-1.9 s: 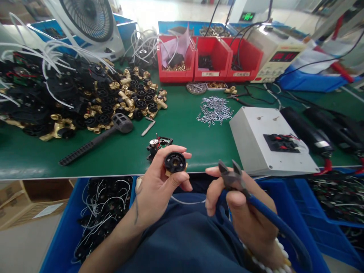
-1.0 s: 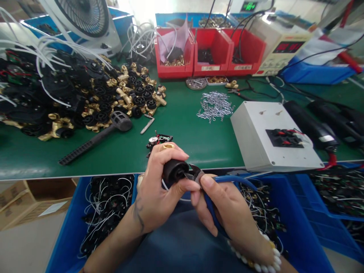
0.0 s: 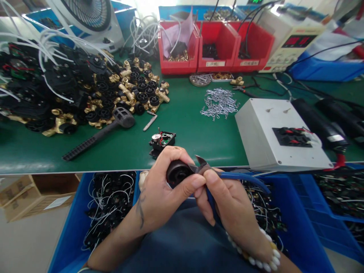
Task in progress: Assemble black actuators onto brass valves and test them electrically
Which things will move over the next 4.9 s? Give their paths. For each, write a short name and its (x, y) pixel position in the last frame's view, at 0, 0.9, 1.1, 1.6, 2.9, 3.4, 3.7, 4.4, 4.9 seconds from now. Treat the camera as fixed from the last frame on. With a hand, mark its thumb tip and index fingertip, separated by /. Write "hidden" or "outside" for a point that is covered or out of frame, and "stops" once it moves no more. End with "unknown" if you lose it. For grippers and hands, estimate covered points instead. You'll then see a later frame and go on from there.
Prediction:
brass valve with black collar: (179, 174) (180, 164) (189, 174) (202, 179) (205, 178) (195, 174) (198, 178) (198, 178) (195, 176)
black actuator with white cable: (162, 142) (162, 142) (162, 142) (167, 142) (193, 148) (185, 141) (192, 142) stops
blue-handled cutting pliers: (215, 178) (215, 143) (220, 144) stops
left hand: (204, 174)/(193, 165) (201, 170)/(197, 149) (206, 173)/(211, 164) (175, 145)/(163, 129) (191, 154)/(193, 141) (176, 143)/(178, 118) (184, 150)/(190, 118) (177, 149)/(188, 119) (183, 150)/(193, 124)
right hand: (204, 164)/(199, 200) (206, 144)/(207, 143) (202, 165)/(185, 162) (206, 189)/(194, 168) (216, 188)/(199, 166) (196, 180)/(190, 162) (201, 180)/(188, 163) (202, 178)/(188, 162) (195, 178)/(188, 155)

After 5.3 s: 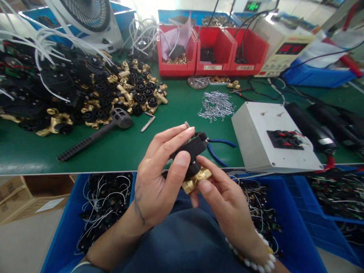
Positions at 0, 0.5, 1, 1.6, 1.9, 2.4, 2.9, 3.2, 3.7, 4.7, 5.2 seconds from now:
brass valve with black collar: (196, 177) (204, 169) (218, 183) (223, 183) (205, 171) (196, 167) (195, 164) (188, 162) stops
black actuator with white cable: (191, 147) (200, 137) (209, 148) (210, 151) (196, 147) (187, 146) (185, 145) (178, 144) stops
small metal retaining clip: hidden hidden hidden hidden hidden hidden hidden hidden (199, 119) (204, 126) (213, 133)
left hand: (185, 153)/(198, 129) (214, 191)/(196, 125) (213, 191)/(200, 140) (221, 191)/(205, 147) (207, 179)/(191, 143) (196, 174)/(182, 140) (195, 170)/(181, 140) (188, 167)/(175, 140) stops
right hand: (196, 176)/(188, 153) (213, 163)/(199, 148) (260, 149)/(220, 123) (250, 132)/(217, 132) (225, 132)/(208, 129) (255, 112)/(257, 109) (217, 110)/(215, 107) (207, 117)/(206, 115) (204, 118)/(203, 121) (210, 127)/(204, 123) (214, 126)/(211, 130)

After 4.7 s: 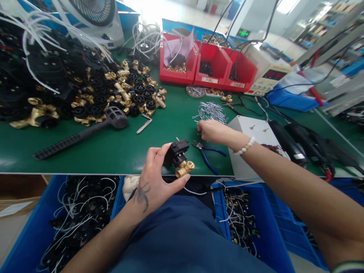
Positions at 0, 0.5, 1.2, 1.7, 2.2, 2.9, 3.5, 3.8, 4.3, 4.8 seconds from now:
brass valve with black collar: (184, 167) (184, 167) (186, 176) (189, 180) (184, 179) (184, 166) stops
black actuator with white cable: (177, 151) (176, 151) (176, 155) (179, 158) (175, 160) (178, 151) stops
blue-handled cutting pliers: (208, 153) (208, 153) hidden hidden hidden (212, 151) (314, 121) (204, 162) (266, 132) (303, 129)
small metal retaining clip: (198, 133) (207, 141) (185, 158) (184, 162) (180, 165) (181, 156) stops
left hand: (185, 173)/(174, 145) (184, 172)/(173, 144) (187, 180)/(174, 144) (189, 183)/(178, 146) (185, 182)/(178, 149) (185, 172)/(177, 141) stops
right hand: (204, 135)/(199, 131) (208, 134)/(205, 137) (189, 150)/(187, 150) (191, 155)/(185, 162) (184, 159)/(179, 163) (215, 151)/(208, 155) (258, 132)/(256, 117) (214, 157)/(206, 151) (233, 142)/(231, 134) (240, 138)/(241, 131)

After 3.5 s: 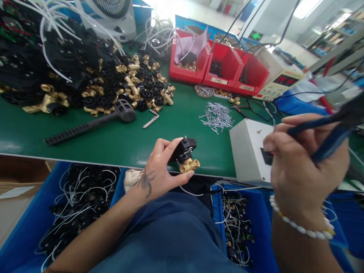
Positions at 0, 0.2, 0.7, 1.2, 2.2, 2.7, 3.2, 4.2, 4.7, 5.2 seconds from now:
brass valve with black collar: (189, 164) (190, 168) (189, 165) (189, 165) (189, 167) (188, 167) (189, 166) (188, 149) (186, 159) (188, 160)
black actuator with white cable: (184, 148) (186, 150) (185, 149) (185, 149) (184, 150) (186, 150) (185, 149) (181, 139) (183, 146) (187, 145)
blue-handled cutting pliers: (330, 129) (210, 162) (276, 136) (317, 136) (212, 159) (252, 149) (215, 145) (207, 154) stops
dark rubber mallet: (102, 121) (102, 121) (102, 121) (102, 121) (102, 121) (102, 121) (102, 121) (102, 121) (157, 133) (240, 150)
left hand: (189, 170)/(184, 139) (190, 172)/(186, 141) (189, 171)/(185, 141) (190, 171)/(186, 141) (190, 173)/(186, 141) (189, 173)/(186, 141) (191, 172)/(187, 140) (188, 152)/(183, 128) (186, 158)/(184, 133) (187, 160)/(185, 135)
right hand: (269, 136)/(268, 120) (220, 158)/(213, 151) (242, 144)/(239, 136) (249, 141)/(251, 133) (226, 154)/(223, 148) (233, 148)/(231, 143) (205, 151)/(213, 142) (74, 143)/(84, 117) unknown

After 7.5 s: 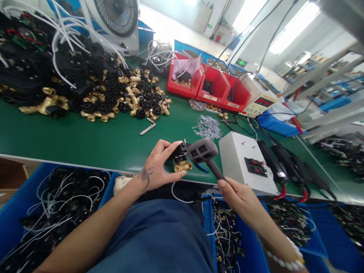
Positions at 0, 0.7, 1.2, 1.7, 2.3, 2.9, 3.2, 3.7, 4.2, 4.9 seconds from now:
dark rubber mallet: (212, 164) (215, 162) (224, 162) (296, 156) (209, 169) (200, 144) (198, 145) (237, 142) (252, 153) (229, 160)
left hand: (183, 171)/(183, 142) (183, 170)/(183, 142) (183, 170)/(184, 143) (184, 170)/(184, 143) (183, 169)/(184, 143) (185, 174)/(187, 146) (184, 174)/(188, 146) (184, 170)/(178, 155) (183, 169)/(178, 158) (183, 169)/(177, 158)
right hand: (226, 180)/(231, 198) (230, 178)/(232, 196) (225, 177)/(233, 195) (273, 173)/(251, 190) (209, 183)/(218, 198) (188, 160)/(189, 159) (188, 159)/(188, 159) (216, 157)/(212, 155) (247, 167)/(231, 172) (231, 170)/(227, 176)

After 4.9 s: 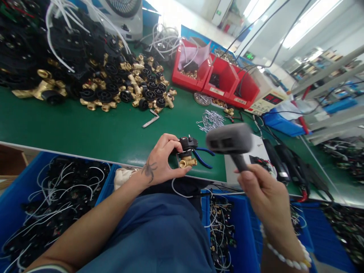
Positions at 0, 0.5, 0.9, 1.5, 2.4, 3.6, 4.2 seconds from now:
dark rubber mallet: (237, 157) (317, 160) (280, 162) (229, 162) (216, 162) (217, 162) (216, 141)
left hand: (188, 164)/(182, 153) (188, 165)/(182, 154) (189, 165)/(186, 136) (189, 165)/(189, 138) (188, 164)/(189, 137) (189, 164)/(189, 138) (189, 167)/(184, 150)
right hand: (239, 168)/(233, 174) (300, 173)/(267, 173) (264, 171)/(246, 177) (237, 175)/(237, 185) (222, 171)/(230, 185) (222, 170)/(228, 186) (199, 159)/(201, 144)

